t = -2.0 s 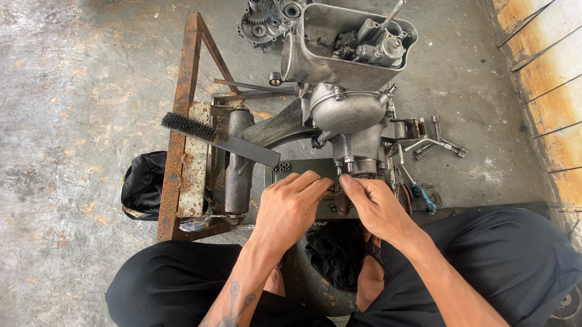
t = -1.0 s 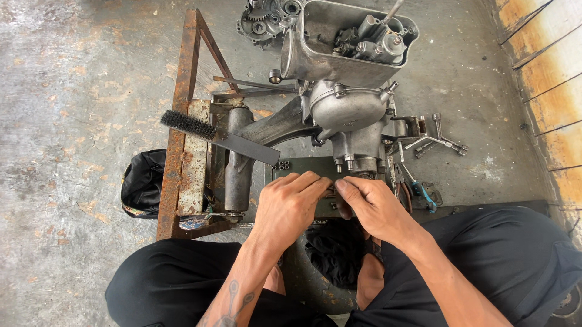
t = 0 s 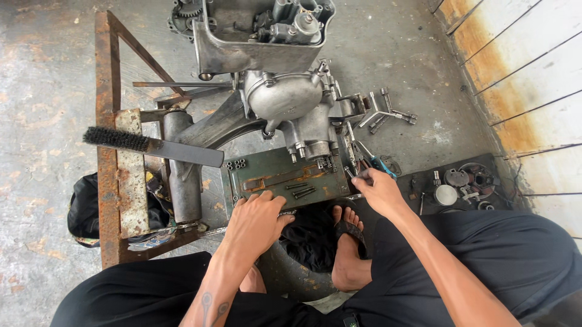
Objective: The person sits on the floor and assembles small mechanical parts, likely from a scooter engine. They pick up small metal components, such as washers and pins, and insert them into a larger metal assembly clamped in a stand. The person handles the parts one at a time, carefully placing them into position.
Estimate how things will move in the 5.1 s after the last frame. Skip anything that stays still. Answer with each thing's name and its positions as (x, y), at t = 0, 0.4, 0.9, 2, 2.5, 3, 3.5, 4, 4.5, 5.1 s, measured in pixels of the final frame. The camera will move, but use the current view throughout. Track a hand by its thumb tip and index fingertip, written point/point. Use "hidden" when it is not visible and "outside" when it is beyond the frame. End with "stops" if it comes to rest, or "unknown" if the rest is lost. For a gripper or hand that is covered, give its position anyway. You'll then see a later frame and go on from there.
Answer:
dark bolt stacked with nuts: (358, 176) (351, 171) (338, 163) hidden hidden hidden hidden hidden hidden hidden
long dark bolt: (297, 186) (297, 186) (297, 186) hidden (232, 223) (231, 228) (233, 229) (231, 225) stops
left hand: (290, 218)/(283, 205) (287, 220)/(279, 208) (278, 227)/(268, 215) (239, 260)/(232, 251) (226, 220)/(241, 237) (230, 233)/(239, 228) (236, 233)/(243, 228) (233, 229)/(238, 220) (237, 226)/(242, 216) (240, 227)/(237, 216)
right hand: (356, 180)/(357, 182) (346, 172)/(349, 174) (334, 166)/(341, 165) (293, 193)/(295, 181) (241, 222)/(239, 216) (255, 220)/(251, 214) (257, 218)/(255, 213) (237, 216)/(234, 211) (233, 222)/(234, 213) (234, 216)/(232, 213)

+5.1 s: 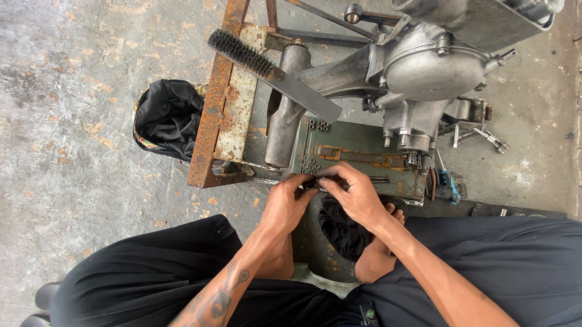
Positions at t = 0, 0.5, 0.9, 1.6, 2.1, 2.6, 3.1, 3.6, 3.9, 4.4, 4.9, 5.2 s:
left hand: (317, 190)/(315, 179) (320, 193)/(321, 174) (310, 188)/(312, 181) (307, 192)/(306, 188) (311, 196)/(313, 190) (313, 192)/(318, 189) (319, 200)/(316, 179) (308, 197)/(307, 191) (309, 195)/(306, 191) (310, 196)/(310, 191) (310, 195)/(311, 189) (312, 192)/(314, 186)

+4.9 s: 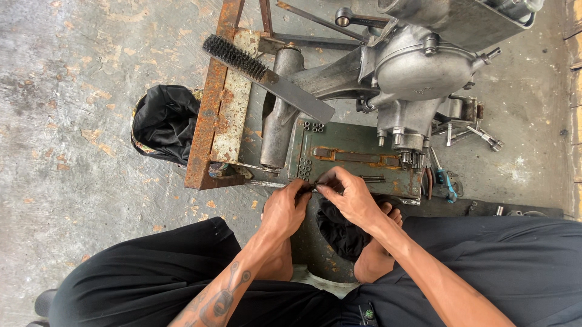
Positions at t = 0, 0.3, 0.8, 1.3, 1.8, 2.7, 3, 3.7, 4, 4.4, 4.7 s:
long dark bolt: (307, 188) (308, 188) (307, 191) (306, 188) (309, 188) (306, 180) (313, 176) (317, 180) (317, 180) (320, 185) (322, 187)
small metal nut: hidden hidden hidden (320, 129) (319, 129) (317, 153) (324, 171) (324, 180) (324, 179) (325, 184) (328, 186)
left hand: (307, 196)/(308, 190) (308, 192)/(310, 187) (315, 198)/(315, 186) (310, 193)/(307, 188) (315, 195)/(311, 189) (306, 184)/(308, 179) (312, 182)/(316, 175) (315, 183)/(321, 179) (316, 185)/(321, 181) (317, 187)/(322, 186) (319, 189)/(322, 187)
right hand: (319, 187)/(320, 181) (321, 181)/(319, 181) (313, 190)/(318, 188) (326, 152)/(328, 132) (326, 148)/(322, 134) (321, 157)/(318, 153) (324, 176)/(322, 166) (324, 183)/(324, 175) (324, 182)/(326, 177) (324, 188)/(329, 184) (327, 189)/(331, 187)

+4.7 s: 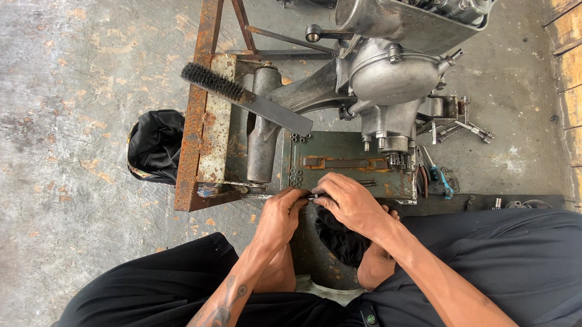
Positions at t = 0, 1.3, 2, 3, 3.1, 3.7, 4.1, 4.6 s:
left hand: (307, 199)/(310, 196) (310, 204)/(307, 203) (309, 204)/(303, 203) (307, 205)/(302, 204) (306, 205)/(303, 204) (305, 204)/(303, 204) (312, 204)/(314, 201) (307, 205)/(303, 208)
right hand: (314, 198)/(319, 196) (316, 191)/(338, 214) (317, 191)/(337, 212) (313, 197)/(333, 216) (313, 199)/(333, 219) (311, 203)/(328, 214) (312, 200)/(329, 208) (312, 208)/(324, 208)

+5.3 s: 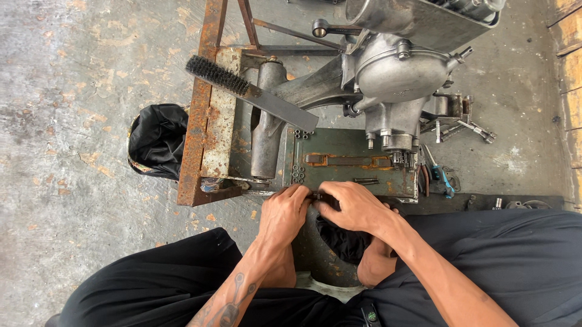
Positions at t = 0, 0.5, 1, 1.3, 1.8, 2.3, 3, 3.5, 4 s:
right hand: (316, 203)/(327, 204) (316, 201)/(339, 213) (316, 201)/(328, 206) (316, 207)/(325, 203) (319, 202)/(322, 199) (315, 200)/(327, 208) (316, 199)/(337, 212) (316, 202)/(333, 209) (319, 185)/(320, 184)

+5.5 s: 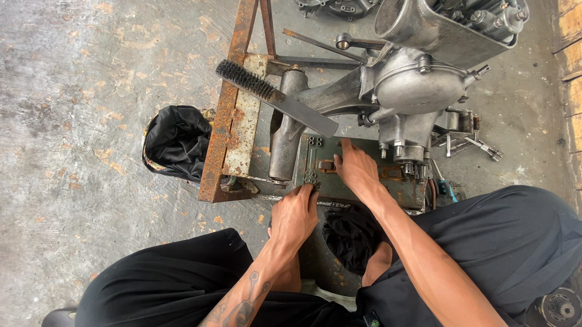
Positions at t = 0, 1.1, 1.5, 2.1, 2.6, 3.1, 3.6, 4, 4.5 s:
long dark bolt: (315, 188) (333, 187) (364, 182) (383, 174) stops
small metal nut: hidden (347, 170) (372, 174) (392, 172) (389, 168) (386, 168) (387, 170) (389, 170) (392, 171)
left hand: (316, 196)/(312, 196) (335, 194)/(330, 194) (363, 186)/(363, 181) (383, 181)/(382, 175) (377, 174)/(378, 172) (378, 172)/(376, 169) (378, 173)/(379, 170) (379, 177)/(382, 172) (374, 176)/(373, 176)
right hand: (336, 158)/(339, 147) (350, 174)/(347, 169) (377, 173)/(373, 173) (396, 171)/(394, 166) (393, 170)/(384, 162) (390, 168)/(385, 163) (392, 168)/(384, 172) (397, 167)/(386, 183) (391, 172)/(387, 168)

